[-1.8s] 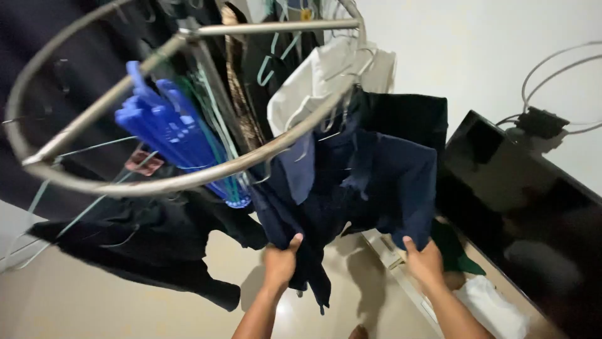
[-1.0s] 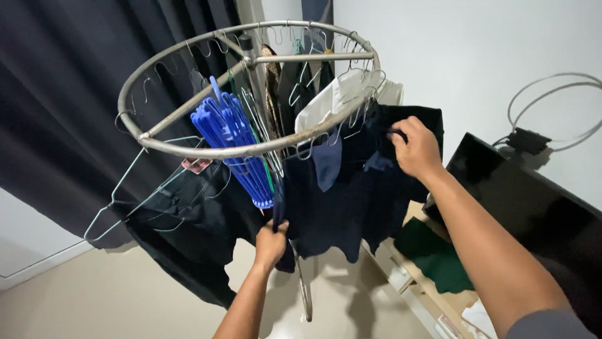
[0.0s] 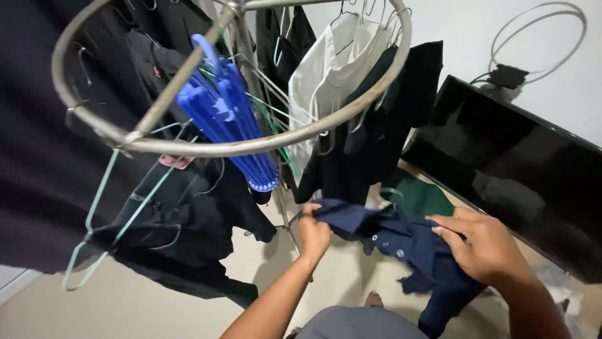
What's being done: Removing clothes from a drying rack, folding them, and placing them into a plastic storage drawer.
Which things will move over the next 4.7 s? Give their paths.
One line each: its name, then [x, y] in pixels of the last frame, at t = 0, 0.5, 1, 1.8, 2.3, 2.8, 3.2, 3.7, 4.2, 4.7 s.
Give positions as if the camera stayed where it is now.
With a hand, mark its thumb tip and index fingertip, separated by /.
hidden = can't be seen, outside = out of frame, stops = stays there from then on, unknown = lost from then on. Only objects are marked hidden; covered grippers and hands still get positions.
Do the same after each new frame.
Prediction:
navy polo shirt: [400, 247] [343, 277] [379, 252] [388, 188] [357, 183] [379, 217] [345, 300] outside outside outside
thin wire hanger: [390, 212] [373, 236] [436, 189] [364, 116] [346, 122] [382, 145] [382, 145] [382, 145] hidden hidden
left hand: [320, 217]/[323, 209] [279, 244]/[295, 235] [329, 246]/[320, 249] [359, 199]/[347, 198] [341, 206]/[329, 203] [341, 233]/[340, 236] [343, 281]/[349, 283] outside/[341, 338] outside outside
right hand: [439, 230]/[428, 219] [412, 251]/[406, 245] [442, 227]/[447, 219] [429, 134]/[417, 123] [400, 156]/[398, 136] [449, 214]/[447, 202] [405, 294]/[399, 288] outside outside outside

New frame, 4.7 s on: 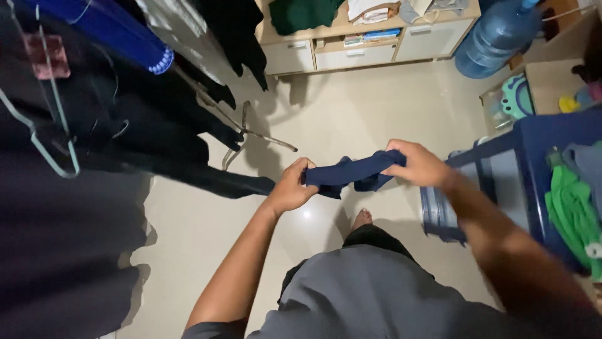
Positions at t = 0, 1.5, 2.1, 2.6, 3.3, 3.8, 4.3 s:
navy polo shirt: [350, 173] [366, 308] outside [375, 303] [361, 272] [442, 298] [470, 272]
left hand: [313, 186]/[315, 177] [315, 314]/[306, 317] [359, 326]/[359, 329] [354, 302]/[350, 305] [359, 293]/[369, 277] [463, 280]/[449, 280] [479, 253]/[460, 269]
right hand: [384, 171]/[388, 163] [412, 318]/[413, 318] [441, 320]/[438, 322] [412, 297]/[408, 296] [390, 300]/[374, 291] [469, 288]/[470, 294] [505, 263]/[503, 251]

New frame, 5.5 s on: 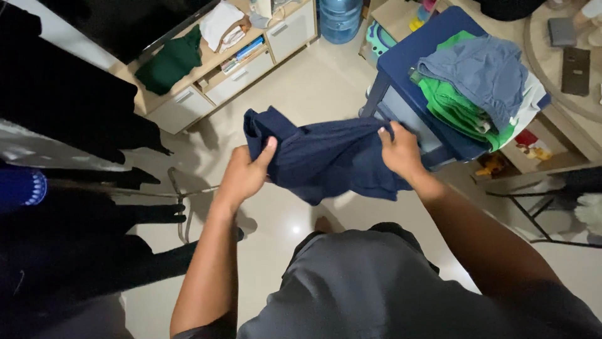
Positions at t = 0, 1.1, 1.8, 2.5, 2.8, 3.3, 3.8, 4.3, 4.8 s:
navy polo shirt: [329, 158] [328, 184] [322, 177] [334, 152] [364, 128] [451, 99] [476, 76] [457, 62] hidden
left hand: [275, 140]/[275, 164] [296, 174]/[302, 174] [321, 170]/[304, 159] [305, 138]/[318, 151] [332, 116]/[348, 130] [417, 57]/[432, 77] [428, 111]/[415, 115] [300, 172]/[303, 175] [200, 227]/[205, 222]
right hand: [383, 128]/[388, 129] [393, 148]/[360, 182] [335, 198]/[334, 186] [338, 150]/[342, 165] [385, 102]/[379, 116] [474, 92]/[464, 91] [489, 57]/[501, 38] [347, 152]/[339, 142] [247, 87]/[247, 94]

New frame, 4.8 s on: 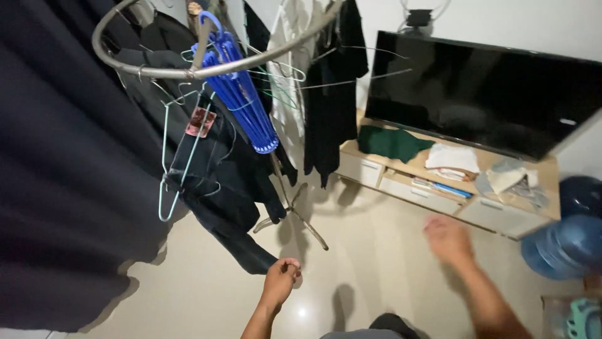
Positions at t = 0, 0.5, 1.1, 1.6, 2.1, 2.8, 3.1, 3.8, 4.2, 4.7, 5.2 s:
black shirt: [331, 99] [331, 99] [331, 94] [343, 71] [404, 119] [430, 271] [399, 270] [394, 204] [397, 149] [380, 125] [374, 136]
thin wire hanger: hidden hidden [327, 20] outside [462, 82] [453, 222] [426, 234] [424, 131] [402, 57] [371, 45] [366, 52]
left hand: [295, 264]/[300, 266] [307, 170]/[310, 169] [321, 138]/[323, 139] [318, 140]/[319, 142] [347, 173]/[348, 173] [386, 209]/[379, 196] [358, 195]/[354, 190] [356, 183]/[356, 181] [366, 142]/[368, 139] [346, 128]/[350, 121] [338, 131]/[342, 126]
right hand: [433, 227]/[426, 229] [417, 48]/[413, 43] [342, 17]/[331, 13] outside [462, 84]/[457, 89] [459, 225]/[455, 231] [454, 236]/[456, 244] [425, 139]/[426, 142] [413, 63]/[415, 65] [378, 50]/[379, 53] [373, 59]/[371, 64]

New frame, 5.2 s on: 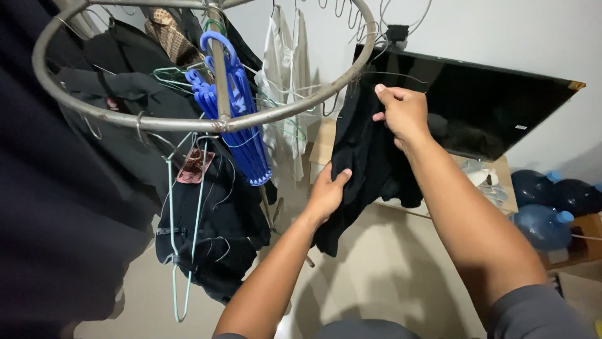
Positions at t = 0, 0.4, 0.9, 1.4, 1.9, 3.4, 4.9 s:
black shirt: [367, 160] [365, 169] [393, 218] [403, 255] [423, 260] outside outside
thin wire hanger: [369, 80] [375, 95] [375, 95] [375, 95] hidden hidden hidden
left hand: [347, 168]/[346, 159] [348, 170]/[351, 164] [374, 225]/[365, 224] [378, 228]/[377, 224] [377, 261]/[382, 251] outside outside
right hand: [381, 90]/[376, 94] [409, 109]/[405, 111] [425, 187]/[418, 185] [432, 244]/[438, 247] [450, 248]/[456, 254] outside outside

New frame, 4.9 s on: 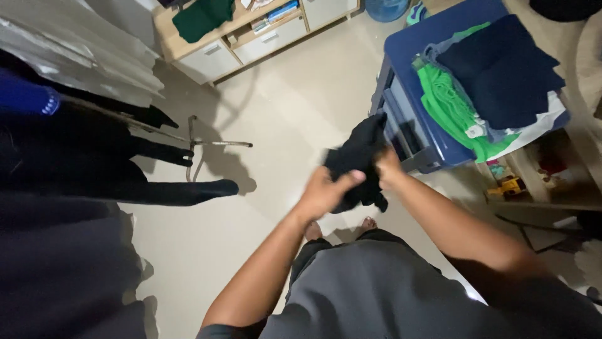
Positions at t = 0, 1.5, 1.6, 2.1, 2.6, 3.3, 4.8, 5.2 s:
black shirt: [357, 165] [293, 168] [300, 174] [318, 198] [371, 206] [425, 187] [487, 82] [494, 77]
left hand: [364, 171]/[356, 160] [255, 162]/[261, 147] [263, 173]/[266, 154] [306, 197]/[296, 174] [343, 207]/[342, 197] [406, 167]/[393, 158] [473, 90]/[483, 62] [398, 122]/[390, 108]
right hand: [374, 147]/[372, 144] [341, 179]/[344, 168] [343, 169]/[347, 159] [330, 208]/[342, 173] [389, 203]/[399, 205] [476, 179]/[464, 179] [471, 97]/[492, 70] [463, 78]/[506, 52]

